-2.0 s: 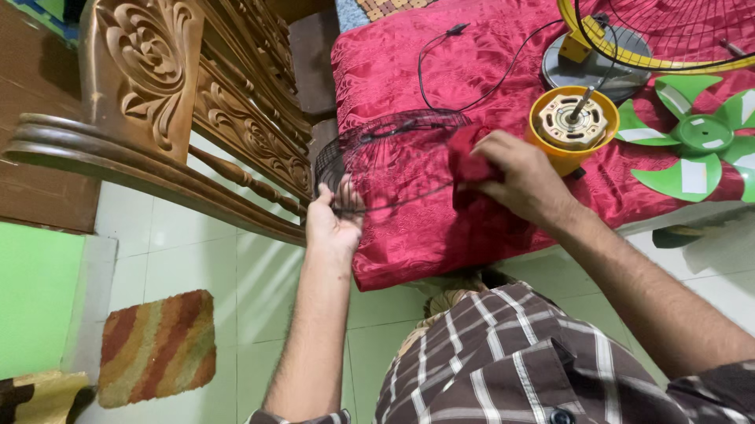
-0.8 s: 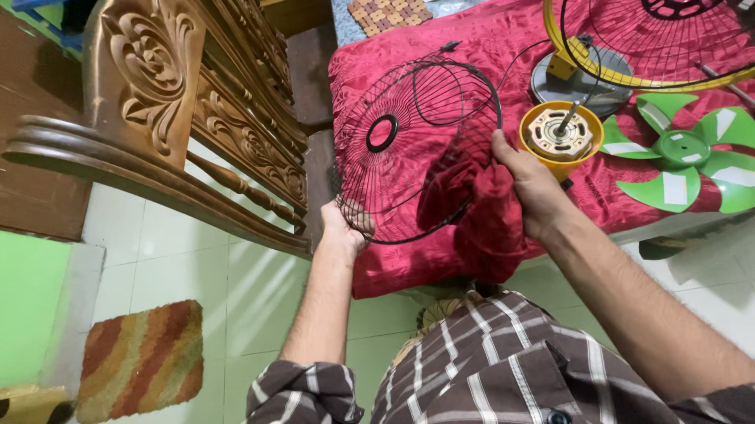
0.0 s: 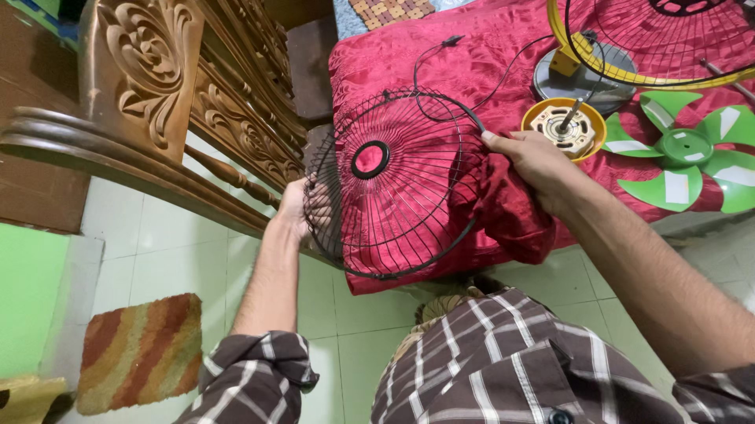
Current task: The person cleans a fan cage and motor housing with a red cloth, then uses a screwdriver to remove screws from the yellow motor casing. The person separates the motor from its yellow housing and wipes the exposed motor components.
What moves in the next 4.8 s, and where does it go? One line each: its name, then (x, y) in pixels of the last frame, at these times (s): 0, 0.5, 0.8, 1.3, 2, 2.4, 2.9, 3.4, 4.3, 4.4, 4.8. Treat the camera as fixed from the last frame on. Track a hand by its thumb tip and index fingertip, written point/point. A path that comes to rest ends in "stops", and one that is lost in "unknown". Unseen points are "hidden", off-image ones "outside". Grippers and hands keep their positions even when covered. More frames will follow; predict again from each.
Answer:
black wire front fan cage: (395, 183) (410, 213) (418, 212) (403, 204) (381, 175) (380, 170) (396, 160) (405, 149) (398, 203) (397, 198) (388, 163)
dark red cleaning cloth: (510, 203) (517, 176) (519, 166) (521, 159) (445, 158) (439, 150) (453, 215) (465, 216) (487, 245) (485, 240) (490, 198)
left hand: (316, 172)/(306, 193) (335, 154)/(320, 177) (339, 143)/(328, 164) (327, 127)/(315, 155) (303, 143)/(317, 164) (298, 146)/(312, 168) (306, 137)/(318, 165) (314, 121)/(325, 151) (348, 123)/(349, 157) (345, 120)/(347, 156) (306, 117)/(311, 148)
right hand: (487, 136)/(482, 153) (484, 114)/(467, 125) (486, 101)/(472, 121) (527, 79)/(526, 99) (399, 202)/(389, 175) (412, 182)/(396, 148) (417, 159)/(418, 169) (426, 165)/(425, 165) (446, 228)/(432, 220) (438, 221)/(435, 212) (505, 134)/(495, 130)

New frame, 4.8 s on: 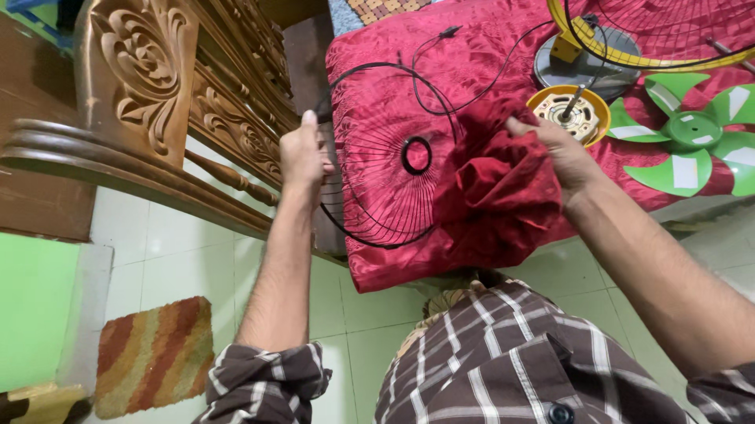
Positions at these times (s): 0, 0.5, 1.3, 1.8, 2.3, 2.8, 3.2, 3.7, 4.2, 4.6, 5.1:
black wire front fan cage: (392, 155) (389, 127) (413, 128) (426, 128) stops
dark red cleaning cloth: (498, 188) (529, 181) (546, 193) (577, 208) (694, 217) (733, 250) outside (703, 206) (669, 196) (641, 176) (632, 118)
yellow motor housing with motor: (570, 117) (570, 117) (570, 117) (570, 117) (570, 117) (570, 117) (570, 117) (726, 92) (599, 92) (615, 46) (601, 16)
left hand: (307, 111)/(314, 144) (299, 147)/(316, 166) (363, 135)/(349, 160) (492, 166)/(484, 177) (656, 195)/(660, 185) (677, 175)/(678, 188) (620, 162)/(611, 178) (581, 170)/(511, 116) (521, 126)/(472, 118) (478, 104)/(494, 93) (447, 72)/(495, 59)
right hand: (513, 122)/(502, 118) (555, 111)/(541, 108) (569, 132)/(545, 130) (622, 141)/(583, 133) outside/(705, 159) outside/(742, 201) outside (747, 155)/(711, 150) (713, 144)/(683, 139) (689, 121)/(658, 119) (691, 66)/(648, 59)

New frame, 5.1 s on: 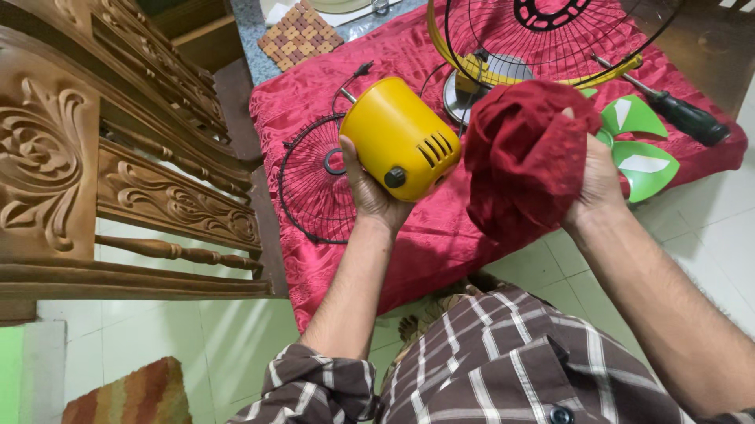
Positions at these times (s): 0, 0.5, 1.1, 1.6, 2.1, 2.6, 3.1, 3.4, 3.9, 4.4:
dark red cleaning cloth: (526, 159) (457, 131) (514, 191) (497, 226) (501, 226) (504, 223) (488, 206) (501, 219) (477, 238) (484, 190)
yellow motor housing with motor: (399, 139) (404, 139) (450, 163) (463, 166) (464, 170) (463, 182) (447, 190) (453, 197) (452, 184) (462, 158)
left hand: (338, 142)/(392, 115) (366, 133)/(419, 106) (416, 159)/(451, 141) (431, 140)/(449, 128) (485, 199)/(444, 145) (484, 213)/(438, 160) (466, 217)/(426, 169) (476, 235)/(433, 175) (470, 174)/(416, 145) (470, 156)/(441, 139)
right hand: (566, 108)/(530, 103) (452, 171)/(435, 133) (483, 157)/(472, 133) (477, 193)/(477, 143) (473, 213)/(492, 171) (509, 186)/(508, 188) (494, 156)/(466, 159) (493, 162)/(471, 164) (491, 192)/(479, 176) (454, 219)/(494, 160)

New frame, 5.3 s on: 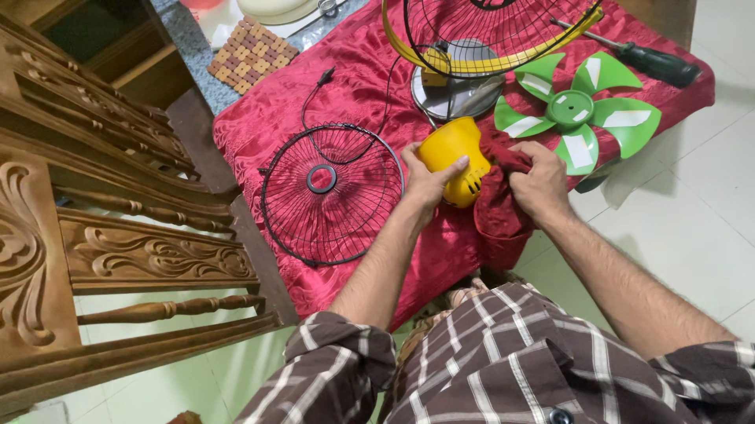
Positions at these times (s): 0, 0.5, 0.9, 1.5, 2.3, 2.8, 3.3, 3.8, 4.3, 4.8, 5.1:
dark red cleaning cloth: (501, 206) (516, 187) (476, 192) (464, 214) (513, 231) (512, 237) (512, 237) (512, 237) (512, 237) (526, 214) (539, 186)
yellow motor housing with motor: (455, 160) (452, 153) (442, 146) (433, 156) (419, 181) (421, 180) (424, 179) (424, 179) (440, 176) (421, 161) (431, 145)
left hand: (466, 160)/(421, 142) (445, 158)/(440, 161) (443, 160)/(442, 160) (431, 170)/(426, 172) (406, 187)/(405, 186) (408, 188)/(408, 186) (412, 187)/(411, 185) (413, 185)/(411, 184) (458, 172)/(436, 180) (392, 147)/(418, 151) (390, 135)/(429, 135)
right hand: (518, 172)/(510, 150) (558, 138)/(528, 138) (498, 169)/(487, 142) (470, 174)/(485, 166) (511, 177)/(515, 191) (461, 200)/(461, 182) (455, 194)/(466, 179) (458, 192)/(467, 180) (492, 213)/(489, 173) (517, 194)/(521, 172) (525, 153)/(523, 141)

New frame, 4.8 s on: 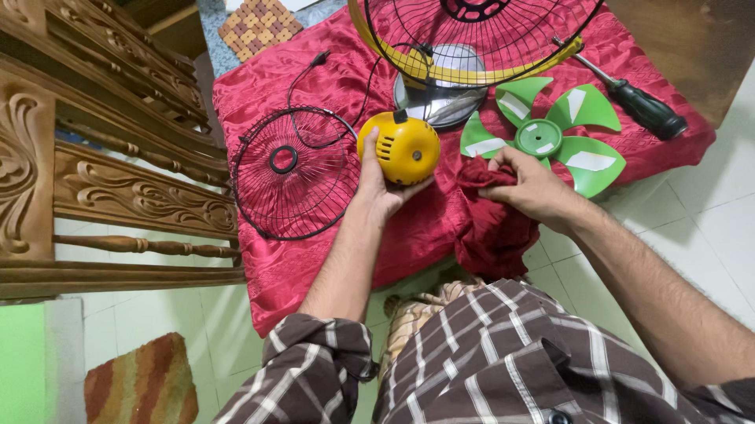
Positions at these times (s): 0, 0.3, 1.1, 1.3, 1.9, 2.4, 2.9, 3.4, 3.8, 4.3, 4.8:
dark red cleaning cloth: (490, 218) (499, 191) (414, 120) (458, 209) (444, 134) (468, 183) stops
yellow motor housing with motor: (400, 147) (410, 133) (387, 134) (404, 118) (387, 119) (419, 118) (437, 119) (437, 123) (433, 129) (415, 130) (406, 128)
screwdriver with green-black handle: (629, 98) (629, 98) (629, 98) (629, 98) (629, 98) (629, 98) (629, 98) (631, 87) (641, 97) (612, 141) (578, 135)
left hand: (370, 128)/(402, 138) (369, 116)/(412, 123) (386, 106)/(420, 113) (357, 105)/(409, 112) (347, 105)/(396, 110) (383, 98)/(427, 111) (413, 94)/(439, 108) (412, 105)/(433, 116) (402, 114)/(430, 120) (379, 115)/(411, 117) (370, 113)/(420, 126)
right hand: (481, 196)/(491, 175) (482, 153)/(485, 142) (413, 102)/(423, 84) (440, 152)/(453, 149) (425, 100)/(433, 71) (438, 111)/(450, 77) (576, 98)/(591, 86) (641, 121)/(648, 86) (642, 123)/(674, 117) (623, 165)/(640, 146) (598, 141)/(615, 114)

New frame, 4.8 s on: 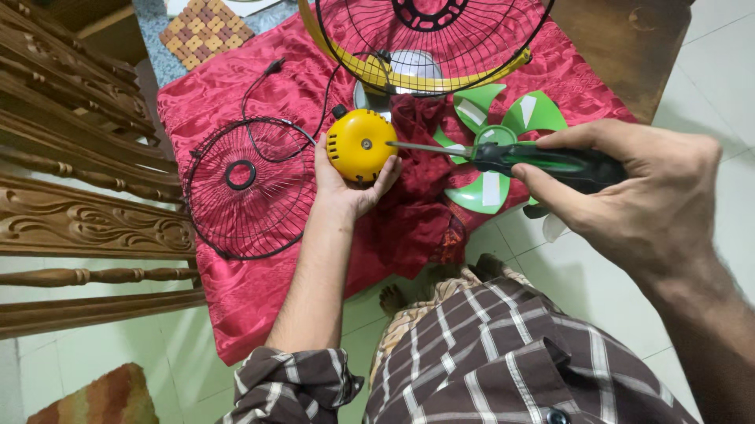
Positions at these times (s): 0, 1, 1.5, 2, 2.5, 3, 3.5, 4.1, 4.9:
yellow motor housing with motor: (361, 146) (366, 143) (367, 143) (367, 143) (367, 145) (370, 147) (371, 150) stops
screwdriver with green-black handle: (513, 159) (436, 177) (439, 172) (441, 173) (418, 176) (435, 164) (403, 175) (472, 158) (437, 150)
left hand: (322, 133)/(375, 143) (325, 127)/(376, 140) (328, 126)/(377, 140) (327, 127)/(377, 141) (330, 125)/(378, 138) (334, 127)/(379, 141) (342, 129)/(384, 144) (338, 134)/(375, 144) (345, 134)/(382, 149)
right hand: (531, 165)/(545, 138) (461, 180)/(478, 160) (469, 176)/(485, 154) (468, 178)/(485, 159) (459, 208)/(458, 183) (459, 170)/(473, 148) (452, 186)/(431, 167) (494, 162)/(514, 149) (448, 154)/(473, 124)

